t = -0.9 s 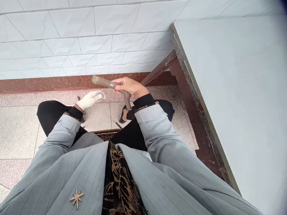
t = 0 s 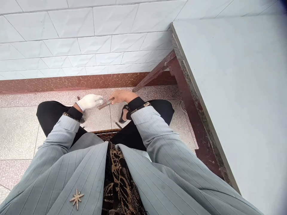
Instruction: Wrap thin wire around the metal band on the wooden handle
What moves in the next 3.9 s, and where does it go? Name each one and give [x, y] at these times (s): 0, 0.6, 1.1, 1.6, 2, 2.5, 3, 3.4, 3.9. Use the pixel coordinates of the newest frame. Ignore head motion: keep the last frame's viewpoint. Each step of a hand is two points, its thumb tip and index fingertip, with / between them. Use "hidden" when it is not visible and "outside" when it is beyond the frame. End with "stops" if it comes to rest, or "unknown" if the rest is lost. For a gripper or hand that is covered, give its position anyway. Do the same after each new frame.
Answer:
curved wooden handle with metal band: [113, 100] [116, 84] [112, 97] [113, 96] [117, 86] [114, 102] [114, 95] [116, 87] [115, 102]
right hand: [113, 104]/[111, 105] [109, 82]/[110, 85] [111, 99]/[112, 99] [109, 100]/[106, 100] [111, 87]/[112, 88] [112, 106]/[111, 107] [111, 99]/[106, 98] [110, 88]/[111, 89] [114, 108]/[109, 107]

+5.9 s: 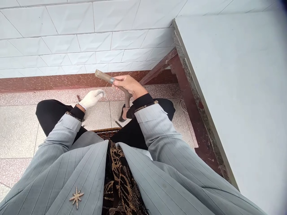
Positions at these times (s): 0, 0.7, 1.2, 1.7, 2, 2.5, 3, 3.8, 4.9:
curved wooden handle with metal band: [117, 84] [114, 103] [120, 79] [114, 92] [112, 101] [116, 84] [116, 84] [116, 84] [111, 90]
small coil of thin wire: [103, 94] [104, 98] [104, 98] [101, 97] [95, 91] [103, 97] [100, 97] [103, 98] [100, 96]
left hand: [102, 94]/[104, 97] [104, 100]/[105, 101] [103, 99]/[105, 102] [100, 98]/[102, 100] [95, 93]/[97, 94] [103, 98]/[104, 101] [99, 97]/[100, 99] [103, 99]/[104, 102] [101, 97]/[101, 100]
right hand: [111, 82]/[110, 83] [113, 106]/[110, 107] [113, 74]/[114, 77] [112, 95]/[111, 95] [110, 106]/[108, 107] [108, 82]/[109, 84] unknown

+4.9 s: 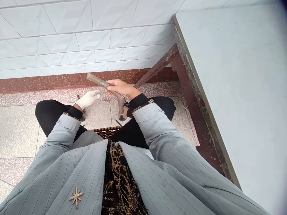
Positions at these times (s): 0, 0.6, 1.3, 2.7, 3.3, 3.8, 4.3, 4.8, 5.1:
curved wooden handle with metal band: [110, 89] [113, 98] [116, 81] [117, 83] [113, 103] [116, 84] [115, 99] [116, 91] [115, 85]
small coil of thin wire: [100, 96] [99, 96] [102, 97] [99, 95] [95, 92] [102, 98] [99, 97] [100, 96] [101, 96]
left hand: [100, 96]/[101, 99] [99, 97]/[99, 100] [103, 98]/[103, 101] [99, 96]/[100, 99] [95, 93]/[97, 95] [103, 100]/[102, 103] [100, 99]/[100, 102] [100, 97]/[101, 100] [102, 98]/[102, 101]
right hand: [104, 89]/[104, 89] [112, 102]/[110, 103] [108, 81]/[109, 81] [112, 85]/[112, 84] [110, 110]/[108, 109] [110, 84]/[110, 85] [113, 103]/[112, 104] [109, 94]/[106, 93] [109, 86]/[108, 86]

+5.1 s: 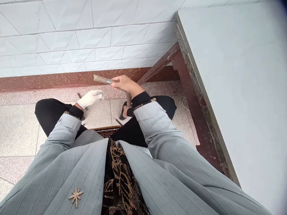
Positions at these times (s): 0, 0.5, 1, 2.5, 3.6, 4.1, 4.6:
curved wooden handle with metal band: [115, 84] [114, 101] [116, 80] [116, 86] [116, 84] [114, 101] [116, 83]
right hand: [109, 85]/[108, 85] [111, 106]/[111, 106] [108, 79]/[107, 81] [112, 88]/[112, 89] [108, 85]/[108, 85] [112, 105]/[110, 105] [108, 83]/[106, 84]

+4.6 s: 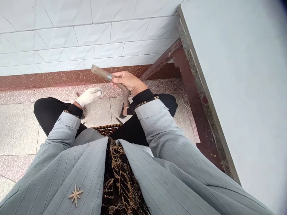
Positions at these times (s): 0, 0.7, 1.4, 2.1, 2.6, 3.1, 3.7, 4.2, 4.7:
curved wooden handle with metal band: [116, 81] [114, 97] [116, 81] [113, 98] [117, 80] [112, 90] [111, 101] [113, 83] [109, 98]
small coil of thin wire: [100, 93] [100, 96] [101, 95] [97, 93] [102, 95] [102, 98] [100, 95] [102, 96] [98, 96]
left hand: [102, 93]/[102, 97] [101, 97]/[101, 99] [102, 96]/[102, 99] [97, 94]/[98, 96] [102, 96]/[104, 99] [103, 100]/[101, 103] [101, 97]/[102, 99] [103, 97]/[102, 100] [99, 96]/[97, 99]
right hand: [108, 81]/[106, 82] [112, 102]/[111, 102] [107, 78]/[109, 81] [110, 103]/[109, 103] [109, 79]/[109, 81] [109, 92]/[111, 93] [107, 107]/[109, 107] [107, 83]/[110, 84] [106, 101]/[105, 101]

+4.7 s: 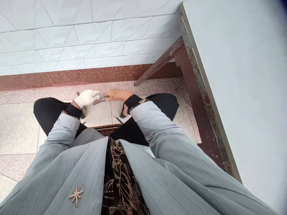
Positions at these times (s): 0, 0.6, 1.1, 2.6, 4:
curved wooden handle with metal band: [109, 97] [110, 89] [110, 95] [110, 100] [114, 89]
right hand: [106, 101]/[106, 101] [105, 88]/[104, 89] [106, 99]/[106, 99] [106, 104]/[106, 105] [105, 92]/[105, 92]

